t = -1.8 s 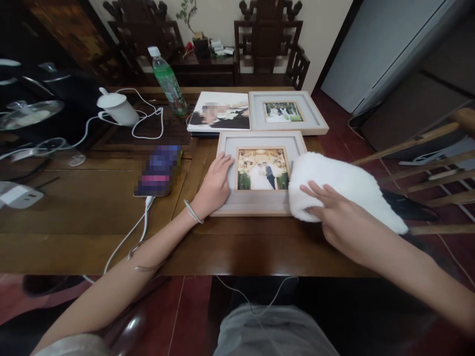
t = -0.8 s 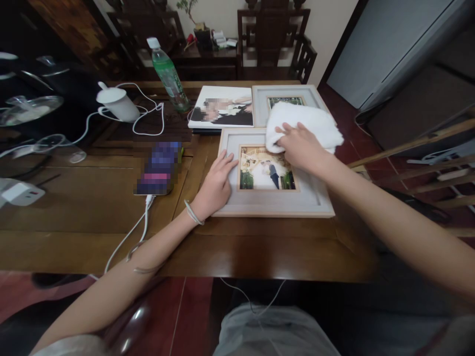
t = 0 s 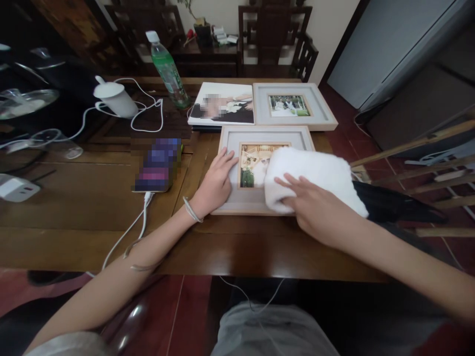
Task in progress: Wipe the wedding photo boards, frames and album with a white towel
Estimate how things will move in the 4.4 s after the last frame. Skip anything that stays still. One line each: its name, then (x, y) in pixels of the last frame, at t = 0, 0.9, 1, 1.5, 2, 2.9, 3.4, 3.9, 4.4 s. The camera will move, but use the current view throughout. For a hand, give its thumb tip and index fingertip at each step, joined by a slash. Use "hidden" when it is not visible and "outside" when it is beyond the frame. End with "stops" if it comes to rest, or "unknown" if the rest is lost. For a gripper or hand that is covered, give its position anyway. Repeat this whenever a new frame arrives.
white folded towel: (312, 183) (295, 201) (285, 186) (287, 147) (277, 190) (268, 195) (261, 138) (301, 183) (265, 182)
left hand: (225, 174)/(241, 159) (230, 170)/(240, 158) (230, 170)/(240, 158) (231, 170)/(241, 157) (233, 168)/(241, 156) (231, 158)/(239, 149) (233, 161)/(235, 143) (238, 166)/(239, 152) (234, 164)/(238, 150)
right hand: (298, 208)/(278, 204) (287, 247)/(261, 229) (279, 217)/(256, 206) (278, 171)/(261, 168) (271, 219)/(246, 211) (259, 226)/(238, 221) (245, 160)/(234, 155) (290, 213)/(271, 212) (244, 211)/(235, 209)

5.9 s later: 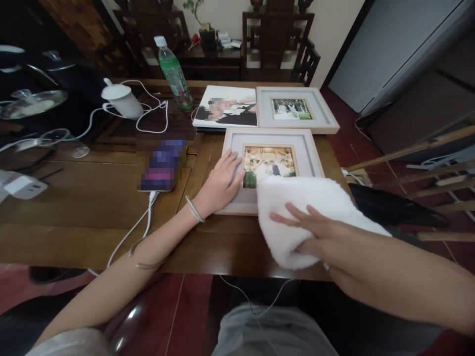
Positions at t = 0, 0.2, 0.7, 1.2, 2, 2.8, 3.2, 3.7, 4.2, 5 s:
white folded towel: (312, 219) (302, 202) (296, 131) (294, 207) (293, 161) (289, 127) (288, 194) (265, 154) (315, 127) (299, 152)
left hand: (244, 173)/(246, 161) (243, 172)/(245, 160) (243, 172)/(245, 160) (243, 172)/(244, 160) (242, 172)/(244, 160) (242, 171)/(245, 160) (242, 168)/(245, 161) (236, 162)/(241, 148) (242, 175)/(245, 160) (242, 173)/(244, 160)
right hand: (322, 251)/(291, 255) (315, 228)/(278, 231) (290, 154)/(271, 152) (299, 240)/(269, 237) (285, 185)/(263, 180) (279, 152)/(260, 144) (286, 215)/(266, 222) (255, 176)/(240, 174) (300, 145)/(288, 143) (289, 174)/(269, 167)

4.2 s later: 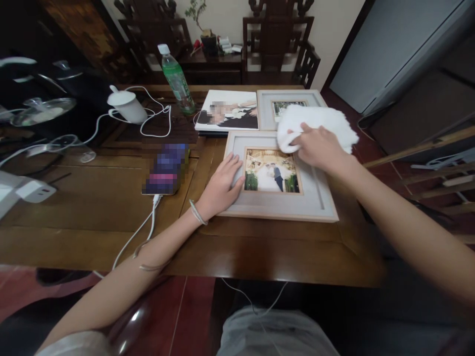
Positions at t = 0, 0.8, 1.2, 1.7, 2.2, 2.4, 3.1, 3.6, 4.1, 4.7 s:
white folded towel: (315, 130) (300, 155) (295, 163) (283, 174) (275, 174) (270, 201) (279, 129) (332, 167) (292, 165) (283, 200)
left hand: (244, 178)/(246, 163) (243, 176)/(246, 163) (243, 175)/(245, 163) (241, 171)/(245, 162) (238, 165)/(241, 150) (233, 163)/(241, 151) (243, 173)/(245, 162) stops
right hand: (301, 148)/(288, 146) (290, 176)/(270, 169) (285, 188)/(267, 183) (275, 198)/(254, 193) (269, 198)/(248, 197) (267, 226)/(243, 225) (268, 151)/(254, 151) (312, 191)/(297, 190) (282, 188)/(262, 182) (280, 227)/(254, 225)

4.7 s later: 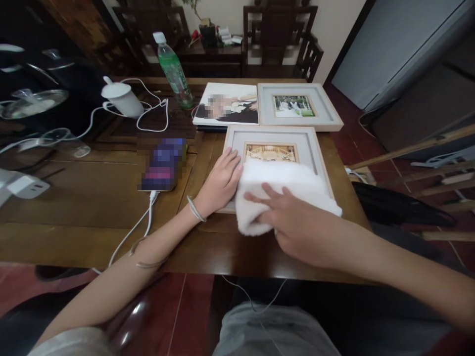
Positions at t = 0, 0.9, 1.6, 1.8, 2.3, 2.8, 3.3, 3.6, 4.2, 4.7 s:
white folded towel: (284, 197) (288, 160) (294, 135) (293, 132) (268, 194) (280, 125) (333, 179) (301, 188) (304, 160) (299, 161)
left hand: (241, 167)/(243, 158) (240, 166)/(244, 159) (240, 167)/(246, 158) (240, 166)/(245, 159) (233, 157)/(240, 149) (243, 168)/(241, 149) (243, 169)/(244, 155) (241, 170)/(244, 158) stops
right hand: (280, 225)/(253, 222) (280, 187)/(260, 182) (284, 163)/(264, 159) (279, 162)/(262, 157) (259, 224)/(239, 222) (269, 148)/(256, 147) (313, 207)/(296, 204) (296, 214)/(273, 212) (296, 188)/(277, 182) (296, 186)/(271, 177)

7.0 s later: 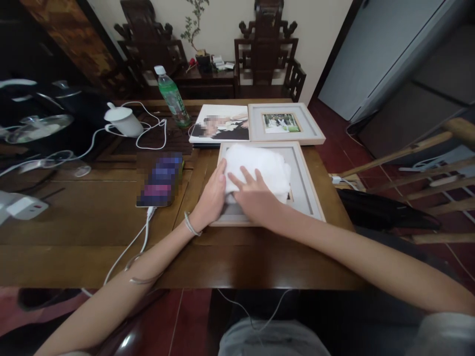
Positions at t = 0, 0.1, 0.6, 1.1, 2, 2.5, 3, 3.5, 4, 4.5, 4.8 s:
white folded towel: (257, 172) (259, 193) (284, 198) (311, 199) (331, 188) (319, 164) (262, 143) (322, 164) (292, 186) (295, 167) (295, 213)
left hand: (222, 174)/(227, 159) (223, 174)/(229, 160) (229, 176)/(236, 170) (236, 183)/(236, 170) (231, 185)/(236, 170) (233, 186)/(238, 170) (230, 185)/(238, 171) (224, 187)/(240, 171) stops
right hand: (241, 198)/(233, 197) (249, 216)/(239, 215) (262, 223)/(253, 225) (289, 222)/(279, 223) (326, 213)/(303, 212) (314, 184)/(295, 182) (254, 162)/(245, 164) (310, 184)/(297, 182) (293, 211)/(267, 207) (290, 191)/(272, 186) (302, 243)/(268, 239)

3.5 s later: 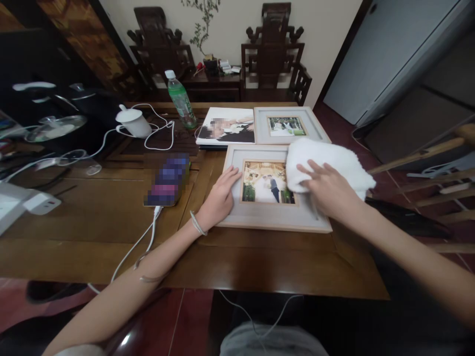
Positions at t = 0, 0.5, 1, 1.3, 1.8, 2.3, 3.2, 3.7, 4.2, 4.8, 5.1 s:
white folded towel: (328, 168) (298, 190) (301, 171) (300, 216) (295, 152) (284, 211) (275, 203) (261, 148) (323, 163) (292, 161) (283, 159)
left hand: (229, 189)/(245, 173) (229, 190)/(245, 175) (229, 191)/(245, 175) (230, 189)/(244, 174) (233, 187)/(243, 174) (233, 186)/(243, 174) (233, 177)/(238, 165) (234, 184)/(236, 164) (228, 190)/(238, 169) (234, 188)/(244, 175) (237, 185)/(243, 172)
right hand: (316, 187)/(302, 186) (298, 214)/(272, 210) (295, 194)/(277, 189) (307, 248)/(273, 242) (291, 177)/(273, 172) (289, 241)/(258, 238) (275, 231)/(250, 231) (250, 167)/(241, 169) (314, 186)/(297, 184) (285, 180)/(264, 172) (276, 183)/(258, 178)

